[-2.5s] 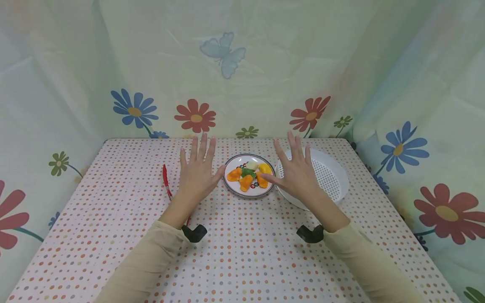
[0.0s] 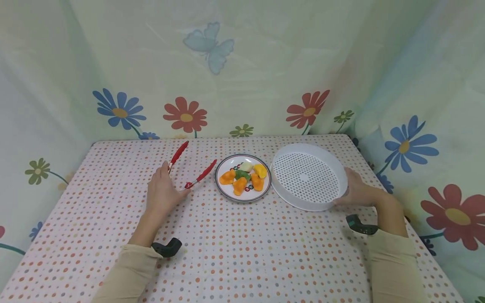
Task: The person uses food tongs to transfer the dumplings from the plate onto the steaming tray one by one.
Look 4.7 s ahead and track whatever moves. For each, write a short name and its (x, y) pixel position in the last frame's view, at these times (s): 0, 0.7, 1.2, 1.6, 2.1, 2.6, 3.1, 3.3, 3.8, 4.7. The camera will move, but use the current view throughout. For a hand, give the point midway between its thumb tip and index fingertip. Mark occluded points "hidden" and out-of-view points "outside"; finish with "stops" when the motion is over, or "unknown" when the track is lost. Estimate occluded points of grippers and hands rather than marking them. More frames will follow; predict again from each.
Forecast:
red and steel food tongs: (180, 178) (197, 186) (200, 188) (203, 185) (206, 185) (203, 182) (246, 164) (274, 165) (304, 174) (305, 177)
orange dumpling: (227, 178) (227, 178) (227, 178) (227, 176) (228, 176) (228, 172) (269, 155) (295, 160) (325, 173) (323, 177)
left hand: (188, 177) (210, 186) (212, 189) (215, 187) (217, 188) (215, 184) (255, 168) (281, 169) (313, 178) (314, 182)

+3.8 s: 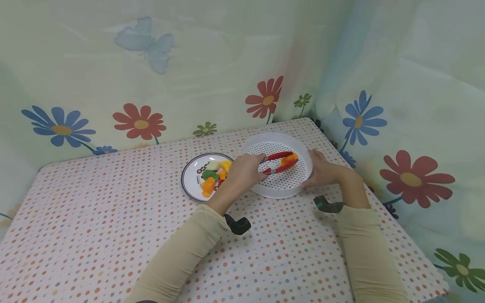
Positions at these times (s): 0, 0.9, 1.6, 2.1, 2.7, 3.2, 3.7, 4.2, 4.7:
red and steel food tongs: (266, 165) (268, 168) (264, 165) (205, 169) (178, 200) (179, 200) (180, 199) (181, 199) (183, 186)
orange dumpling: (208, 186) (208, 186) (208, 186) (208, 186) (208, 186) (208, 186) (208, 186) (210, 185) (212, 168)
left hand: (278, 167) (280, 170) (275, 168) (216, 171) (187, 203) (188, 204) (191, 204) (191, 202) (193, 189)

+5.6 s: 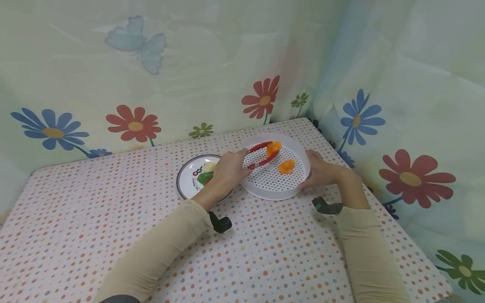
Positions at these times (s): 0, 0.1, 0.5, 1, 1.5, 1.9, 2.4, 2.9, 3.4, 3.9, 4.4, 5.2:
red and steel food tongs: (249, 158) (251, 159) (254, 159) (255, 160) (254, 157) (236, 155) (185, 174) (173, 185) (174, 186) (175, 186) (176, 168) (240, 158)
green dumpling: (205, 178) (205, 178) (205, 178) (205, 178) (205, 178) (205, 178) (205, 178) (205, 178) (205, 178) (206, 180) (207, 157) (259, 152)
left hand: (260, 161) (262, 161) (266, 161) (266, 163) (265, 160) (246, 156) (197, 177) (182, 187) (184, 187) (185, 187) (189, 171) (251, 163)

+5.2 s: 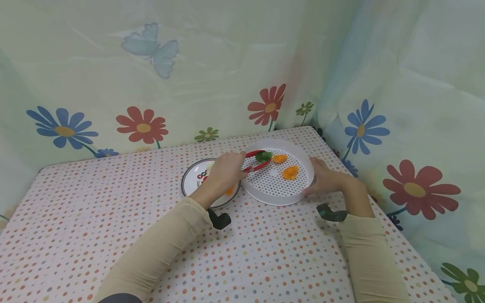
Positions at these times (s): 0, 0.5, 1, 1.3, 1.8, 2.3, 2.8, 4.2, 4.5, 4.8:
red and steel food tongs: (246, 162) (248, 164) (247, 162) (231, 162) (187, 184) (183, 177) (185, 177) (249, 168) (253, 169) (253, 169)
white dumpling: (211, 167) (211, 167) (211, 167) (211, 167) (211, 167) (211, 167) (210, 168) (270, 166) (273, 166) (274, 167)
left hand: (256, 167) (258, 171) (257, 165) (240, 165) (196, 186) (194, 178) (197, 178) (261, 171) (265, 172) (267, 172)

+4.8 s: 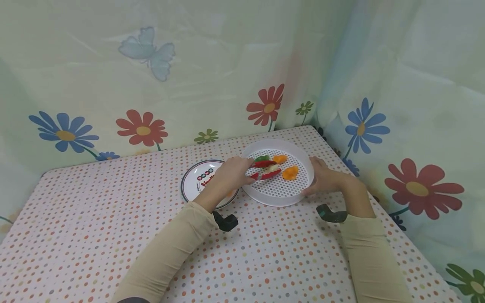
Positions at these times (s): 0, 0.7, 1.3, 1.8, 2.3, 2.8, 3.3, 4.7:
red and steel food tongs: (252, 170) (240, 167) (190, 192) (194, 194) (186, 191) (244, 174) (255, 178) (196, 182)
orange dumpling: (223, 189) (223, 189) (223, 189) (223, 189) (220, 185) (277, 174) (285, 180) (283, 186)
left hand: (266, 173) (250, 169) (201, 192) (203, 195) (198, 192) (252, 176) (267, 178) (207, 181)

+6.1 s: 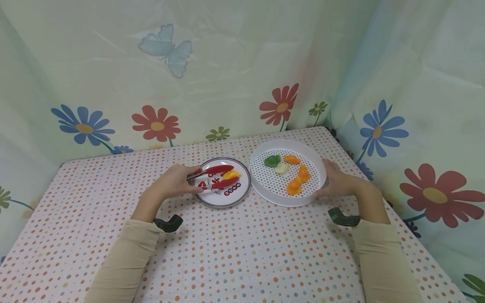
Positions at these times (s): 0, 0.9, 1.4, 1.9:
red and steel food tongs: (202, 179) (203, 176) (234, 169) (254, 173)
yellow dumpling: (231, 175) (231, 170) (265, 167) (280, 176)
left hand: (213, 180) (214, 178) (246, 171) (266, 175)

